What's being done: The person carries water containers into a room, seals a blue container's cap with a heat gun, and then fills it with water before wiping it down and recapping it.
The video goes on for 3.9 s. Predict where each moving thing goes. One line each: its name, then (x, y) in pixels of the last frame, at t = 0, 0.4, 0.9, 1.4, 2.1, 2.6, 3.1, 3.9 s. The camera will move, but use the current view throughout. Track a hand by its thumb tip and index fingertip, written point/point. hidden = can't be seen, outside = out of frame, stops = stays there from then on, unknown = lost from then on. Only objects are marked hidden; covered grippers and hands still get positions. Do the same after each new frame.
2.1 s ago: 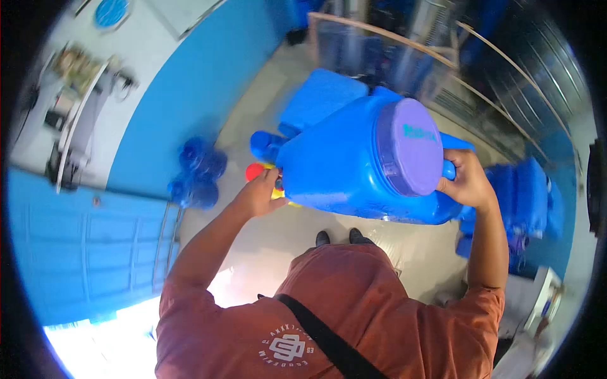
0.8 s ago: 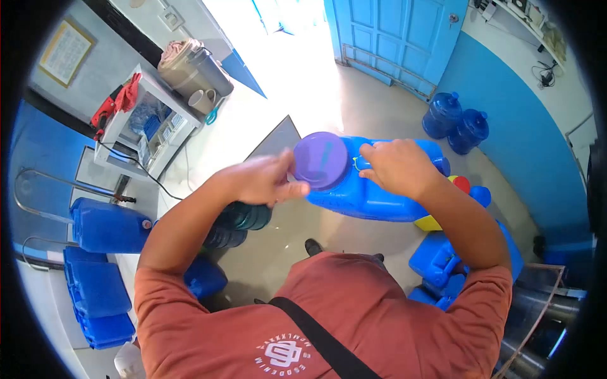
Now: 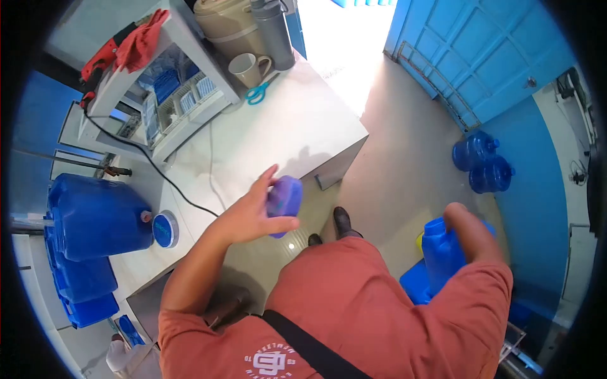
blue water container with purple lid: (444, 251) (482, 222) (445, 222) (489, 119) (364, 116) (289, 93) (284, 72) (294, 86)
purple screw lid: (285, 204) (257, 175) (290, 154) (427, 48) (234, 17) outside outside outside
left hand: (296, 229)/(276, 169) (280, 195)/(238, 154) (317, 173)/(275, 124) (466, 119)/(473, 15) (146, 154)/(90, 20) (148, 140)/(149, 137) (192, 66)/(189, 57) (129, 178)/(124, 178)
right hand: (449, 230)/(452, 226) (439, 228)/(440, 227) (444, 197)/(443, 193) (512, 111)/(516, 91) (329, 19)/outside (232, 12)/(238, 5) outside unknown

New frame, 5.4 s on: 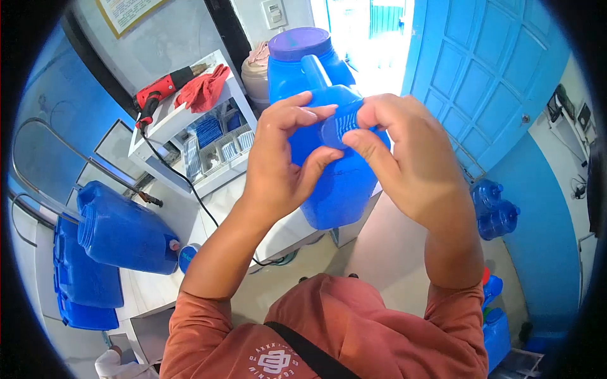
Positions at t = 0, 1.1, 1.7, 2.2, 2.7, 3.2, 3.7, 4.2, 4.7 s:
blue water container with purple lid: (327, 156) (324, 149) (321, 148) (318, 143) stops
blue shrink seal: (341, 124) (366, 90) (308, 128) (294, 135) (306, 132) stops
red and black heat gun: (163, 90) (163, 90) (163, 90) (163, 90) (160, 88) (110, 78) (450, 164) (501, 225) (447, 219)
left hand: (337, 152)/(311, 120) (334, 165)/(292, 88) (322, 165)/(266, 86) (288, 181)/(237, 82) (155, 103)/(149, 115) (122, 109)/(127, 102) (380, 262)/(369, 228) (325, 141)/(277, 76) (299, 151)/(326, 79)
right hand: (358, 135)/(371, 122) (367, 95)/(366, 96) (310, 145)/(322, 124) (293, 161)/(305, 125) (298, 152)/(308, 112) (291, 158)/(308, 100) (353, 256)/(368, 171) (481, 272)/(484, 239) (445, 247)/(437, 252)

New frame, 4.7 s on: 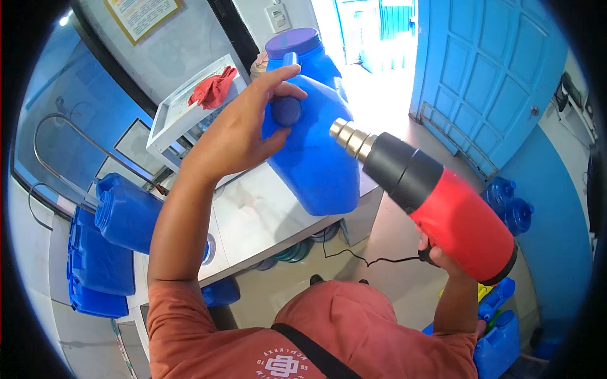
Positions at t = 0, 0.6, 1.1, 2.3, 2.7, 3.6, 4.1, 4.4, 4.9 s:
blue water container with purple lid: (318, 137) (318, 137) (318, 137) (318, 137) (318, 137) (318, 137) (336, 131) (349, 137) (330, 157)
purple screw lid: (292, 41) (292, 41) (292, 41) (292, 41) (292, 41) (292, 49) (292, 54) (301, 87) (313, 108)
red and black heat gun: (436, 199) (442, 201) (418, 189) (348, 242) (264, 202) (183, 91) stops
left hand: (282, 129)/(293, 66) (299, 126)/(268, 93) (289, 100)/(265, 82) (297, 126)/(298, 109) (126, 129)/(108, 88) (163, 251)/(165, 231) (259, 199)/(261, 188) (293, 196)/(286, 194) (302, 217)/(298, 214)
right hand: (435, 227)/(426, 231) (431, 243)/(425, 223) (418, 240)/(401, 218) (360, 270)/(355, 253) (247, 238)/(245, 226) (181, 76)/(192, 58) (330, 79)/(332, 61) (322, 85)/(317, 69) (304, 71)/(296, 60)

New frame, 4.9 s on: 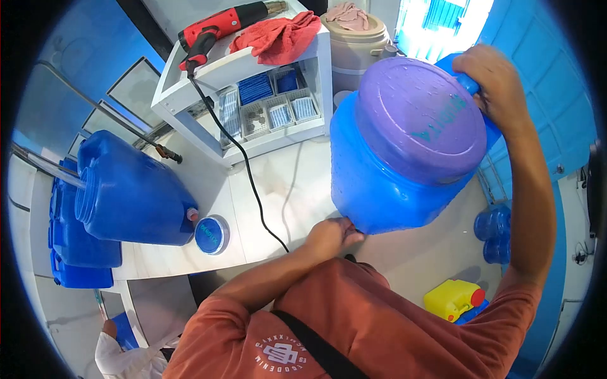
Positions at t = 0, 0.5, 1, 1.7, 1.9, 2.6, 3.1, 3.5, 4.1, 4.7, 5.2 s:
blue water container with purple lid: (398, 166) (410, 141) (401, 140) stops
purple screw lid: (421, 118) (466, 141) (445, 120) stops
red and black heat gun: (220, 26) (220, 26) (220, 26) (220, 26) (220, 26) (220, 26) (220, 26) (220, 26) (218, 26) (178, 54) (379, 316)
white printed shrink seal: hidden hidden hidden (258, 243) (253, 292) (186, 227) (171, 220) (171, 211) (161, 138) (181, 152) (300, 254)
left hand: (357, 233)/(349, 224) (233, 159)/(230, 158) (276, 116)/(271, 108) (264, 240)/(211, 198) (270, 280)/(204, 244) (196, 241)/(192, 219) (181, 218)/(183, 209) (184, 204)/(188, 199) (170, 136)/(162, 139) (188, 153)/(181, 152) (295, 240)/(293, 235)
right hand: (457, 85)/(456, 66) (441, 61)/(449, 52) (518, 129)/(539, 91) (302, 269)/(302, 249) (261, 270)/(264, 262) (215, 229)/(221, 221) (190, 211)/(197, 204) (184, 209)/(193, 197) (188, 48)/(212, 40) (146, 123)/(165, 86) (373, 334)/(374, 303)

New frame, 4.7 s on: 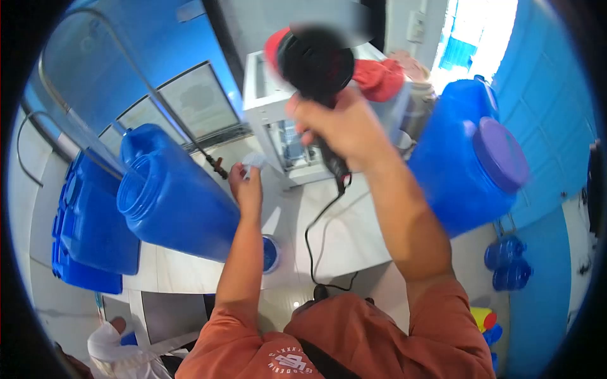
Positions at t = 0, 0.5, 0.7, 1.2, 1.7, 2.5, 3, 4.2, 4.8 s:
blue water container with purple lid: (460, 156) (460, 156) (460, 156) (460, 156) (460, 156) (460, 156) (455, 181) (437, 171) (437, 171)
purple screw lid: (501, 153) (501, 153) (501, 153) (501, 153) (501, 153) (501, 153) (506, 154) (515, 159) (515, 159)
red and black heat gun: (315, 66) (447, 310) (488, 309) (493, 305) (465, 282) (472, 284) (505, 294) (288, 56) (295, 52)
white printed shrink seal: (252, 164) (370, 269) (422, 261) (436, 248) (438, 248) (436, 246) (442, 244) hidden hidden
left hand: (253, 167)/(243, 166) (358, 259)/(355, 255) (410, 257)/(405, 255) (427, 250)/(421, 245) (421, 257)/(419, 241) (424, 256)/(409, 243) (431, 239)/(403, 217) (130, 150)/(131, 135) (140, 144)/(131, 149)
right hand: (291, 119)/(300, 91) (444, 325)/(446, 298) (474, 328)/(482, 310) (483, 329)/(486, 320) (462, 306)/(463, 296) (472, 306)/(467, 294) (499, 318)/(487, 308) (288, 54)/(303, 46) (209, 160)/(217, 153)

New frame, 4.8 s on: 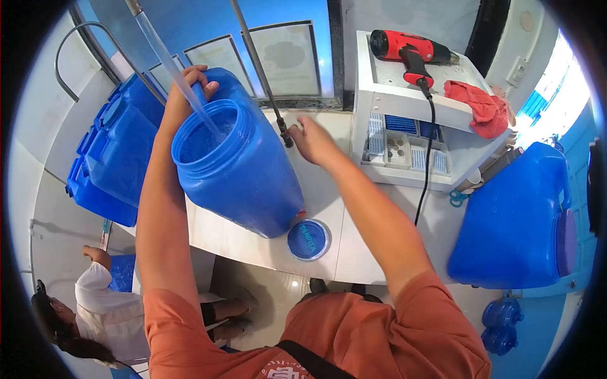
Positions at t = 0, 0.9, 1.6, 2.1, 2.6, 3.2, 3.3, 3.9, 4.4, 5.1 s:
red cloth: (480, 107) (475, 89) (269, 141) (261, 141) (240, 221) (278, 223) (285, 200) (288, 164) (262, 102) (313, 171)
orange valve handle: (287, 131) (289, 132) hidden hidden hidden hidden hidden hidden hidden (297, 140)
left hand: (217, 82)/(203, 84) (204, 93)/(208, 77) (204, 91)/(207, 74) (205, 93)/(207, 73) (208, 100)/(210, 73) (182, 107)/(178, 91) (171, 137)/(179, 124) (177, 178)/(187, 156) (177, 180)/(184, 159) (323, 264)/(302, 235)
right hand: (293, 126)/(300, 121) (487, 77)/(490, 75) (270, 119)/(269, 116) (258, 155)/(263, 119) (237, 229)/(225, 217) (266, 230)/(248, 223) (274, 214)/(264, 200) (287, 148)/(283, 128) (258, 97)/(251, 90) (311, 158)/(306, 144)

